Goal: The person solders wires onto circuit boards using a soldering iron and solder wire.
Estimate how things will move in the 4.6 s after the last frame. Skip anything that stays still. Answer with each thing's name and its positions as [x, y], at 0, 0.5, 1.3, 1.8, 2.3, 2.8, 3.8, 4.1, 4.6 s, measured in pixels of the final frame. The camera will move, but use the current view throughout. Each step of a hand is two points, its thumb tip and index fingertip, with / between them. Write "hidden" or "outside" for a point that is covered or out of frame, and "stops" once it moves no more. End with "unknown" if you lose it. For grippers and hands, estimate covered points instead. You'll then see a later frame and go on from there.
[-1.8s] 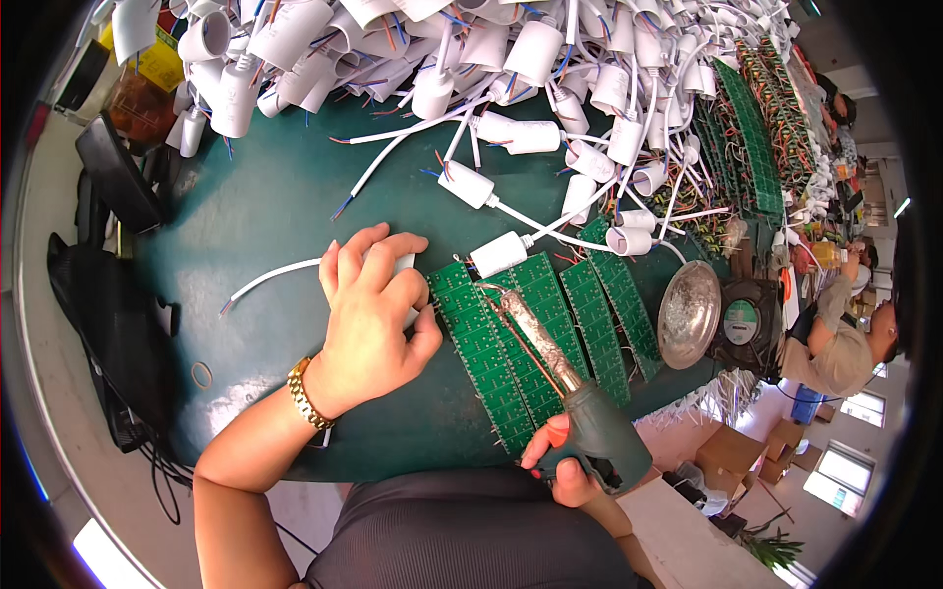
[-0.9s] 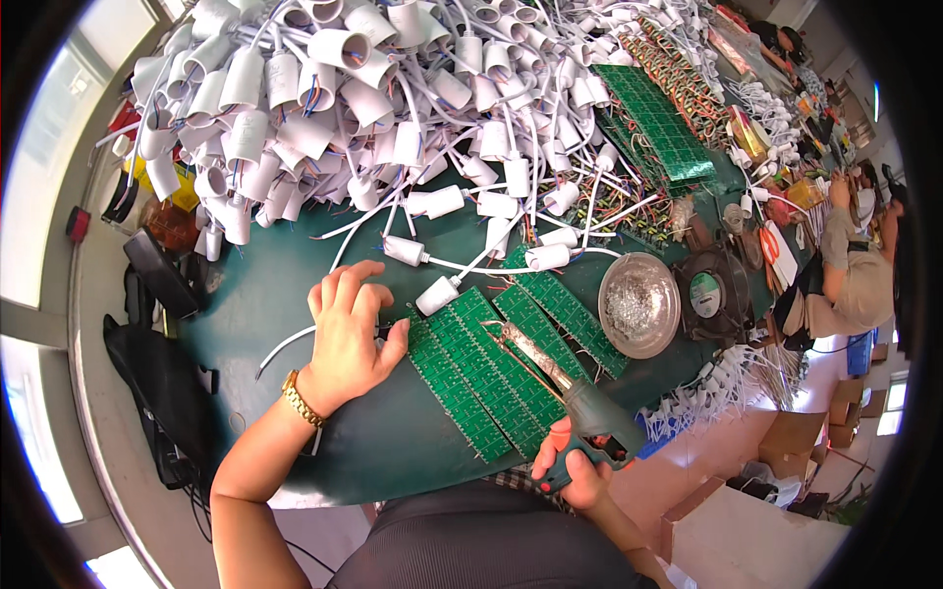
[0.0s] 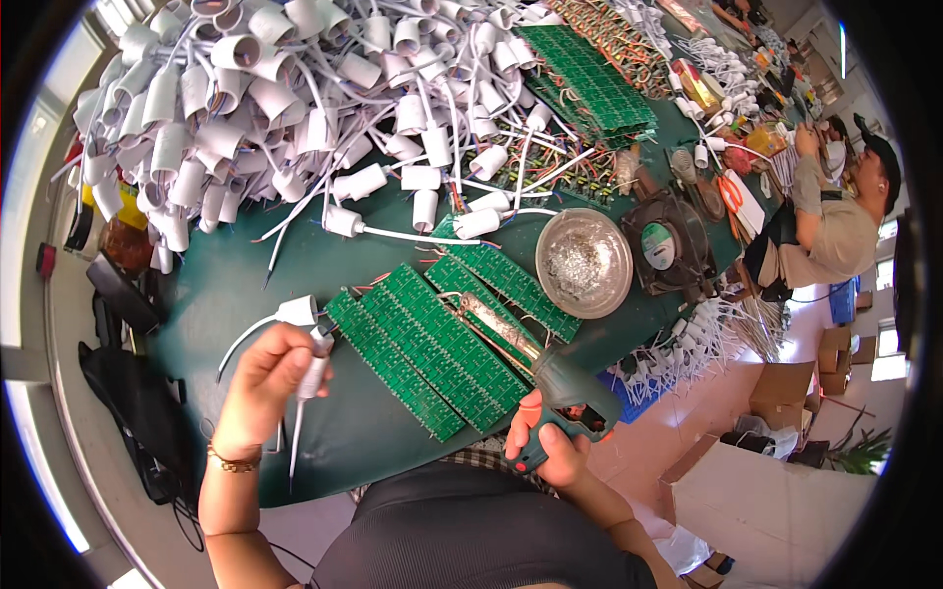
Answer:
green soldering gun: [560, 383] [518, 372] [493, 428] [490, 428] [501, 408] [506, 406] [501, 432] [521, 426] [523, 408]
white socket with cable: [312, 371] [317, 348] [328, 357] stops
left hand: [300, 351]/[309, 350] [339, 356]/[339, 345] stops
right hand: [544, 430]/[526, 396] [502, 428]/[485, 392] [475, 473]/[465, 450] [474, 471]/[465, 449] [480, 458]/[463, 429] [473, 467]/[463, 417] [490, 468]/[483, 456] [491, 475]/[485, 449] [492, 467]/[483, 420]

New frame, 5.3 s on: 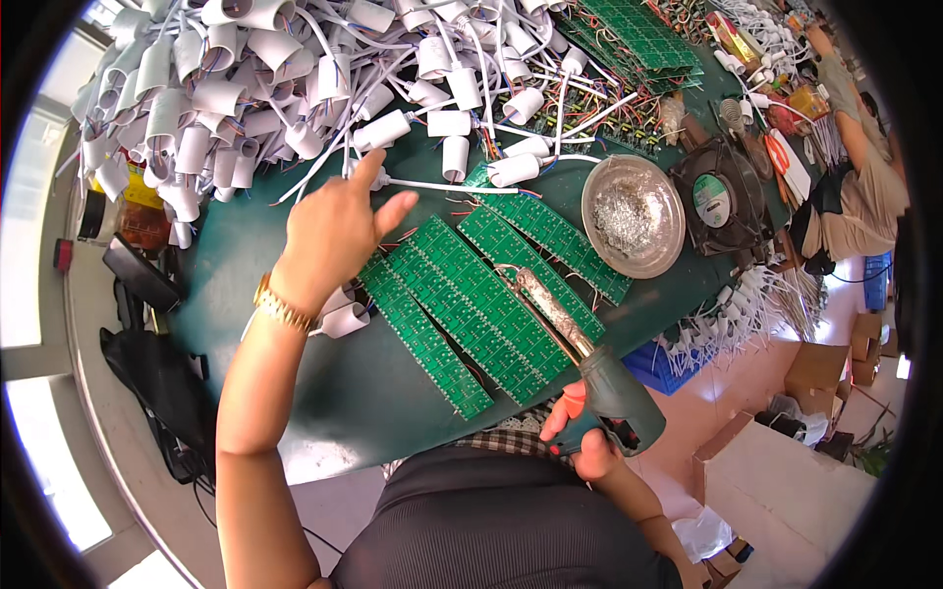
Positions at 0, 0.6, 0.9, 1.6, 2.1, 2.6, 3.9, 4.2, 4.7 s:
green soldering gun: [607, 383] [623, 401] [597, 402] [515, 391] [507, 400] [526, 405] [519, 405] stops
white socket with cable: [368, 177] [331, 241] [345, 333] hidden hidden hidden [355, 334] stops
left hand: [407, 200]/[373, 170] [316, 210]/[339, 195] [367, 323]/[365, 317] [370, 322]/[372, 315] [370, 324]/[369, 316] [366, 321]/[369, 313] [372, 330]/[367, 326] [369, 330]/[364, 328] [371, 323]/[365, 326]
right hand: [592, 447]/[563, 386] [594, 450]/[583, 399] [561, 443]/[558, 396] [490, 449]/[482, 406] [482, 451]/[484, 428] [498, 455]/[495, 434] [494, 452]/[488, 426] stops

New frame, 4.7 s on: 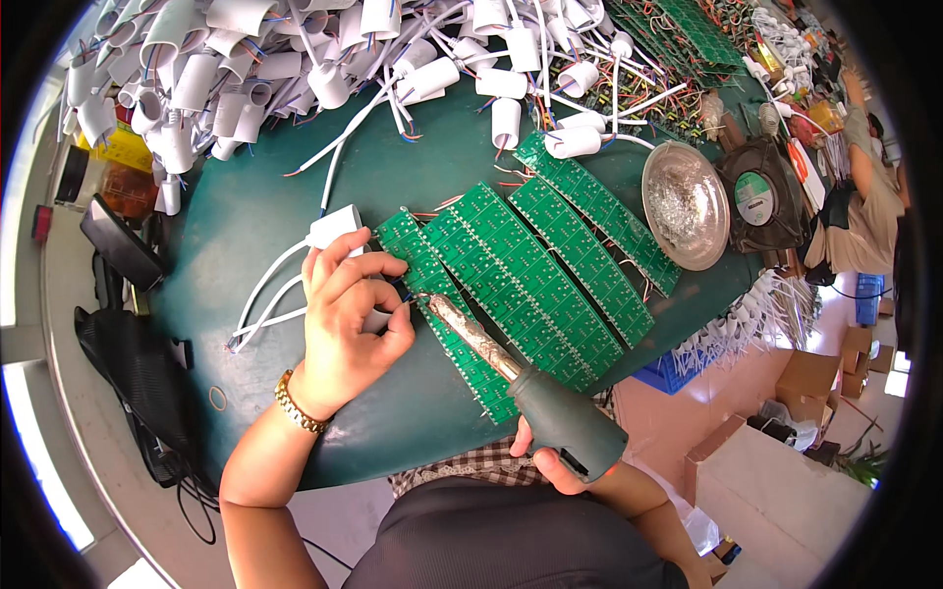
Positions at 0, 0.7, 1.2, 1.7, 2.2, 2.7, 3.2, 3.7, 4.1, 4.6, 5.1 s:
green soldering gun: [548, 405] [568, 408] [631, 407] [652, 405] [616, 405] [569, 418] [556, 427] [559, 423] [556, 427] [574, 429] [571, 432]
white socket with cable: [374, 320] [374, 319] [394, 328] stops
white socket with cable: [432, 77] [432, 77] [432, 77] [212, 133] [374, 360] [384, 351] [393, 344] stops
left hand: [392, 309]/[387, 312] [390, 308]/[386, 310] [410, 172]/[415, 129] [169, 152]/[175, 110] [397, 349]/[395, 340] [406, 332]/[411, 324] [402, 330]/[401, 326] [401, 330]/[399, 324] [401, 326]/[400, 322] [402, 324]/[399, 320] [404, 331]/[402, 333]
right hand: [520, 455]/[519, 433] [538, 459]/[522, 431] [599, 470]/[579, 404] [626, 457]/[605, 405] [595, 468]/[568, 408] [549, 478]/[530, 431] [533, 477]/[523, 445] [525, 475]/[525, 434] [534, 459]/[530, 446] [549, 472]/[538, 454] [545, 466]/[539, 443]

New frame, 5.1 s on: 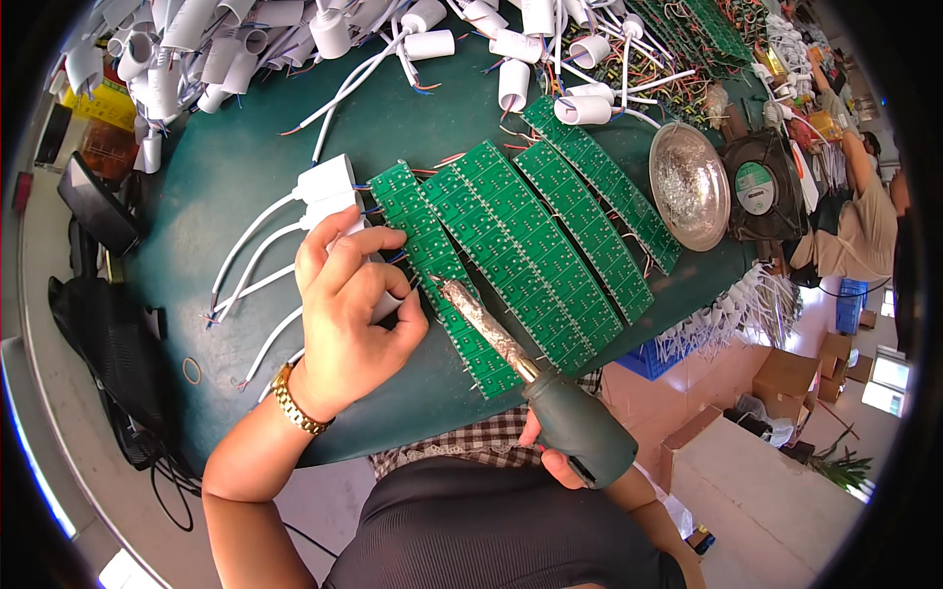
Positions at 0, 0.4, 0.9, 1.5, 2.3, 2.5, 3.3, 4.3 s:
green soldering gun: [564, 411] [547, 418] [601, 397] [576, 340] [580, 337] [582, 346] [571, 367] [558, 420]
white socket with cable: [429, 44] [429, 44] [429, 44] [429, 44] [432, 43] [433, 43] [366, 364] [394, 316]
left hand: [394, 297]/[392, 297] [393, 295]/[394, 294] [398, 298]/[400, 296] [400, 297]/[399, 285] [436, 38]/[412, 18] [440, 51]/[417, 23] [398, 362]/[411, 341] [401, 304]/[406, 292]
right hand: [537, 446]/[531, 421] [520, 447]/[519, 416] [567, 458]/[546, 390] [568, 414]/[507, 349] [577, 406]/[518, 337] [575, 414]/[518, 341] [559, 438]/[505, 364] [524, 466]/[525, 428]

